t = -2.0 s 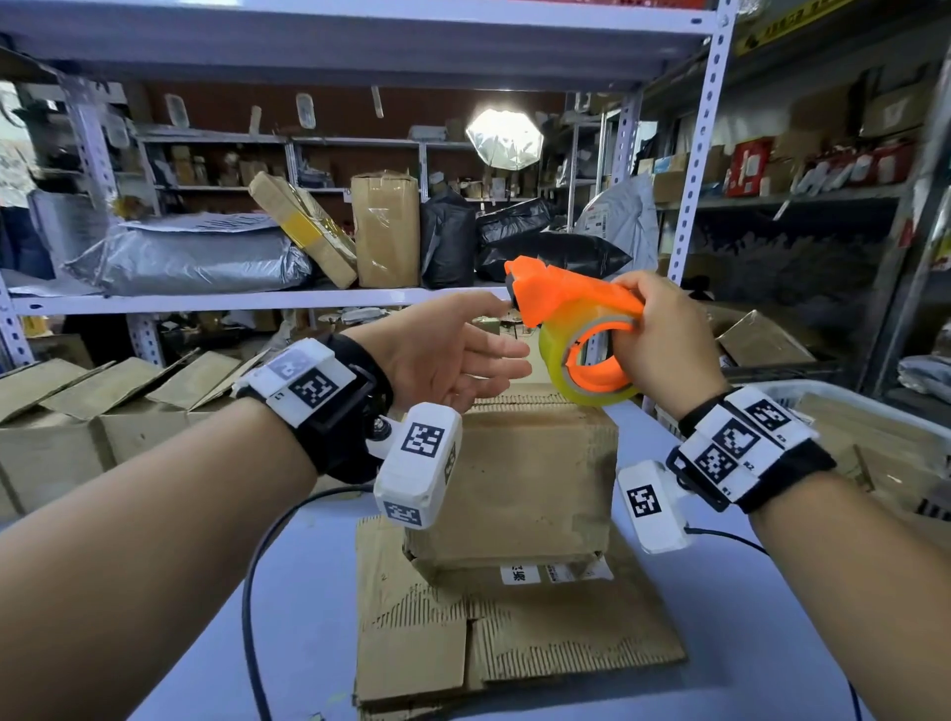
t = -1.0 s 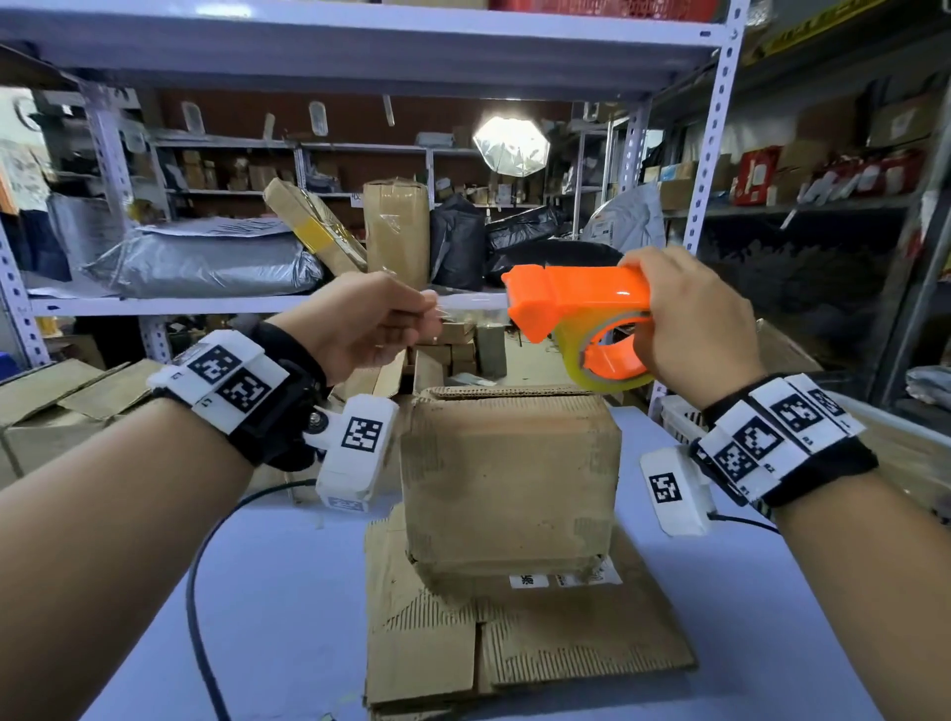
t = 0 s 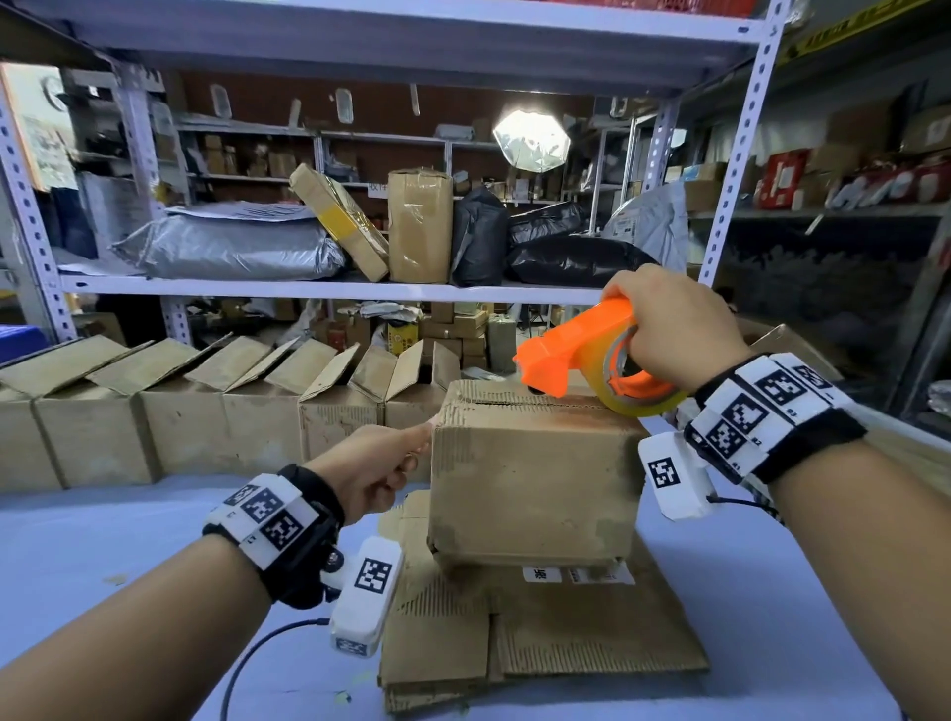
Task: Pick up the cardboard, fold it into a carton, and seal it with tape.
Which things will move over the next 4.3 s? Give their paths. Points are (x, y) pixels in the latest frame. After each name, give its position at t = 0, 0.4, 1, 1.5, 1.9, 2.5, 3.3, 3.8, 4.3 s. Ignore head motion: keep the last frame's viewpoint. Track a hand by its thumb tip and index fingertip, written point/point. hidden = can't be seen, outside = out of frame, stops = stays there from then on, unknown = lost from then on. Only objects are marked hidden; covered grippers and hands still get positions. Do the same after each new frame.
orange tape dispenser: (597, 354) (600, 355) (617, 349) (636, 351) (642, 345) (639, 364) (637, 369) (637, 369) (618, 346)
left hand: (440, 421)/(421, 457) (448, 423)/(438, 463) (407, 321)/(399, 345) (446, 397)/(440, 433) (448, 392)/(432, 429) (426, 338)/(415, 368) (447, 392)/(456, 434) (499, 342)/(485, 333) (548, 458)/(522, 358)
right hand: (643, 323)/(605, 299) (637, 328)/(603, 298) (659, 330)/(626, 299) (687, 342)/(657, 295) (688, 320)/(656, 284) (682, 340)/(652, 310) (680, 345)/(649, 317) (683, 348)/(649, 319) (674, 325)/(637, 285)

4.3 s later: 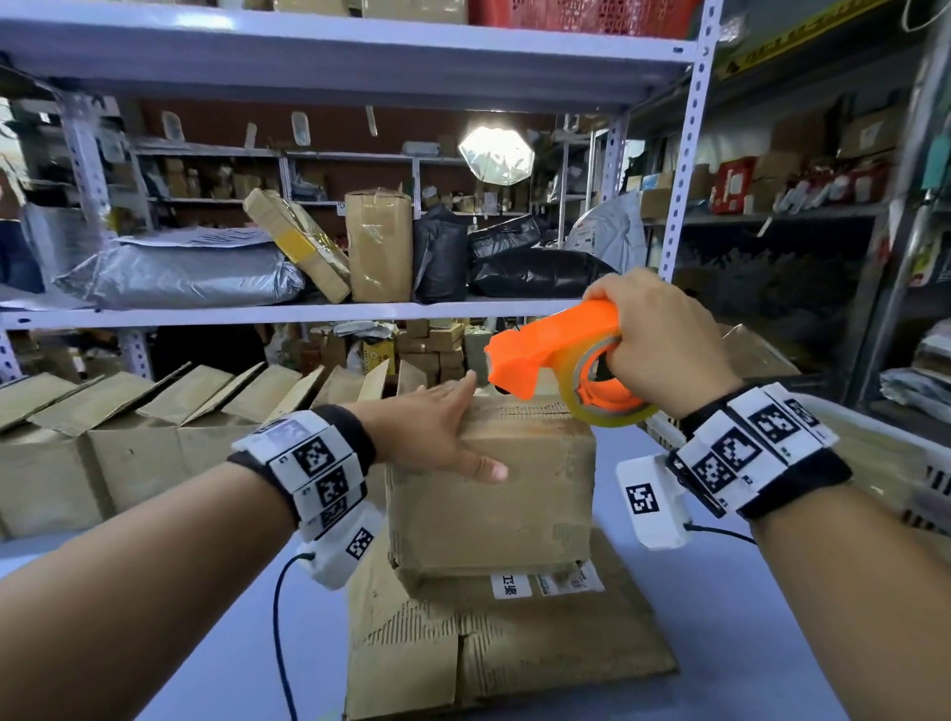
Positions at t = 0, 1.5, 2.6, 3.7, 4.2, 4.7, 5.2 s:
orange tape dispenser: (572, 358) (637, 503) (652, 523) (654, 543) (623, 537) (661, 526) (653, 522)
carton with small barcode label: (492, 488) (490, 489) (486, 514) (484, 521) (480, 516) stops
left hand: (507, 474)/(482, 374) (498, 476)/(480, 392) (526, 508)/(542, 434) (518, 499)/(535, 432) stops
right hand: (623, 336)/(586, 298) (609, 492)/(595, 447) (655, 506)/(614, 482) (649, 509)/(621, 491) (637, 515)/(629, 520) (663, 530)/(684, 532) (636, 487)/(633, 482)

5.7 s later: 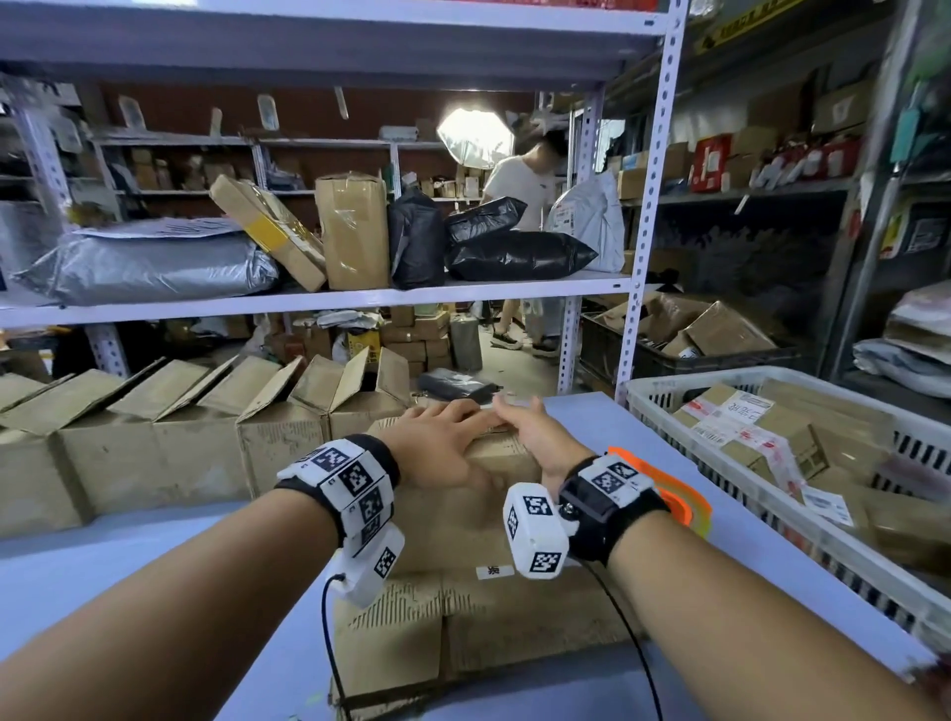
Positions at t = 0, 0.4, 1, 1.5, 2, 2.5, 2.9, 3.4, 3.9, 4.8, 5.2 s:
carton with small barcode label: (461, 494) (464, 491) (450, 497) (459, 480) (474, 429) (496, 431) (493, 488) (490, 503) (489, 509) (484, 492) (473, 492)
left hand: (504, 474)/(505, 414) (479, 423)/(466, 405) (424, 420)/(383, 423) (350, 429)/(390, 422) (373, 388)/(394, 373) (360, 399)/(373, 429) (400, 433)/(390, 391) (381, 426)/(393, 395) (435, 451)/(446, 396) (394, 450)/(412, 408) (379, 442)/(411, 371)
right hand: (489, 394)/(534, 391) (495, 411)/(525, 396) (472, 411)/(522, 401) (511, 411)/(532, 397) (544, 363)/(554, 331) (589, 377)/(586, 361) (581, 451)/(551, 428) (559, 475)/(540, 445) (546, 515)/(521, 408) (545, 483)/(545, 451) (529, 485)/(513, 460)

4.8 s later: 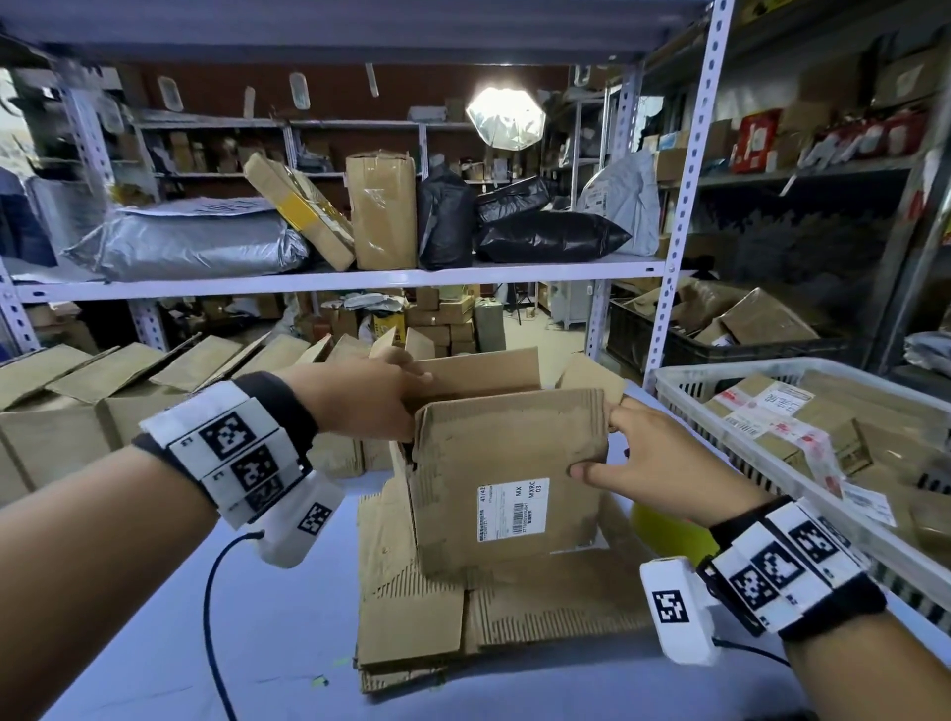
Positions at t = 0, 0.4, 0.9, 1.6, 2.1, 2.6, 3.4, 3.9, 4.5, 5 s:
carton with small barcode label: (508, 473) (497, 472) (493, 466) (493, 483) (485, 481) (483, 485) (482, 487) (502, 479) (495, 391) (468, 398)
left hand: (419, 428)/(438, 387) (405, 419)/(438, 350) (410, 367)/(426, 413) (418, 420)/(425, 378) (437, 423)/(444, 409) (443, 423)/(444, 406) (493, 485)/(470, 397) (478, 466)/(468, 380) (442, 556)/(460, 477) (443, 556)/(457, 476)
right hand: (570, 466)/(571, 434) (555, 467)/(539, 441) (568, 406)/(544, 438) (554, 417)/(559, 365) (537, 395)/(534, 363) (539, 408)/(514, 406) (518, 409)/(522, 376) (547, 475)/(528, 401) (487, 378)/(534, 355) (454, 378)/(484, 365)

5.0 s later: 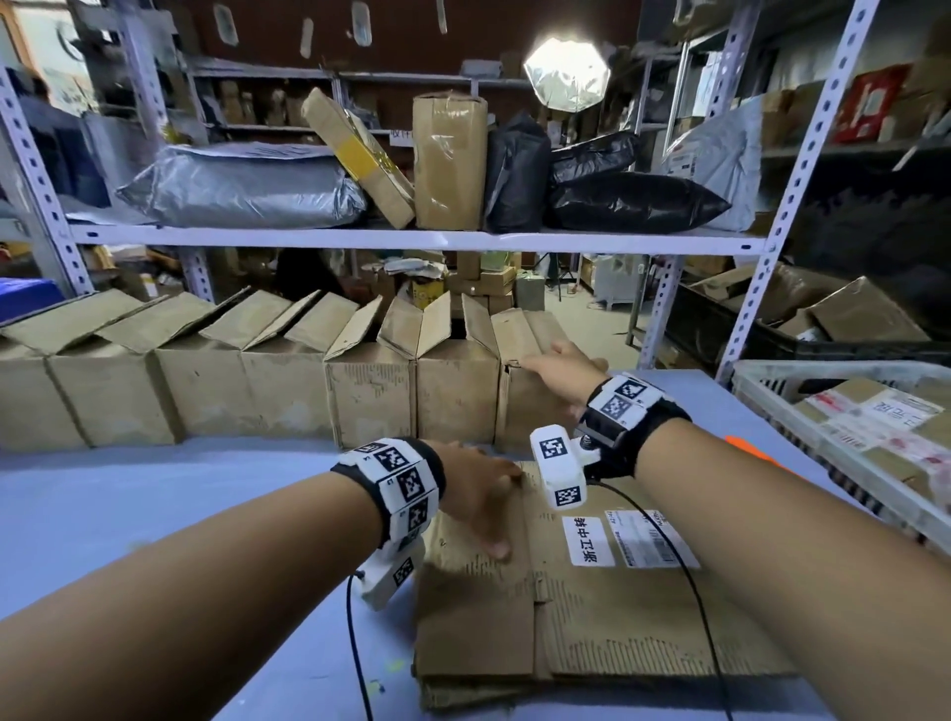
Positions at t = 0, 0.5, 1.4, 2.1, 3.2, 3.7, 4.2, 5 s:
carton with small barcode label: (535, 379) (620, 339) stops
carton with two white labels: (580, 572) (588, 575) (631, 509) (658, 488) (660, 473) (673, 472) (670, 476) (648, 500)
left hand: (506, 555)/(519, 465) (481, 497)/(514, 451) (525, 367)/(507, 274) (593, 305)/(570, 360) (532, 450)/(490, 282) (527, 452)/(500, 288) (534, 357)/(529, 360) (536, 371)/(531, 362)
right hand: (522, 356)/(551, 343) (594, 377)/(610, 359) (653, 427)/(647, 440) (660, 393)/(661, 397) (653, 422)/(668, 320) (670, 439)/(641, 349) (668, 429)/(637, 373) (674, 369)/(652, 358)

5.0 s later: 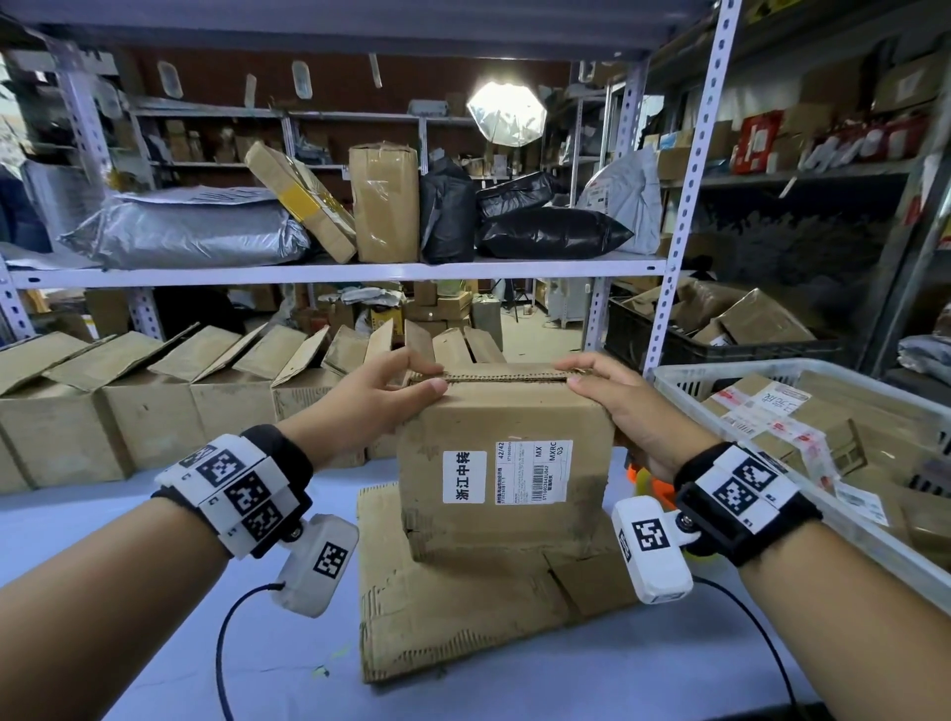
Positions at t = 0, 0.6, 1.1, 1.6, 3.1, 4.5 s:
orange tape dispenser: (649, 486) (649, 486) (649, 486) (649, 486) (547, 302) (529, 298)
left hand: (448, 381)/(449, 374) (543, 402)/(519, 357) (536, 425)/(535, 359) (533, 429)/(547, 367) (529, 432)/(532, 367) (450, 291)/(452, 293)
right hand: (567, 373)/(548, 365) (575, 374)/(561, 374) (591, 369)/(561, 372) (652, 421)/(648, 421) (579, 297)/(559, 263) (579, 292)/(540, 251)

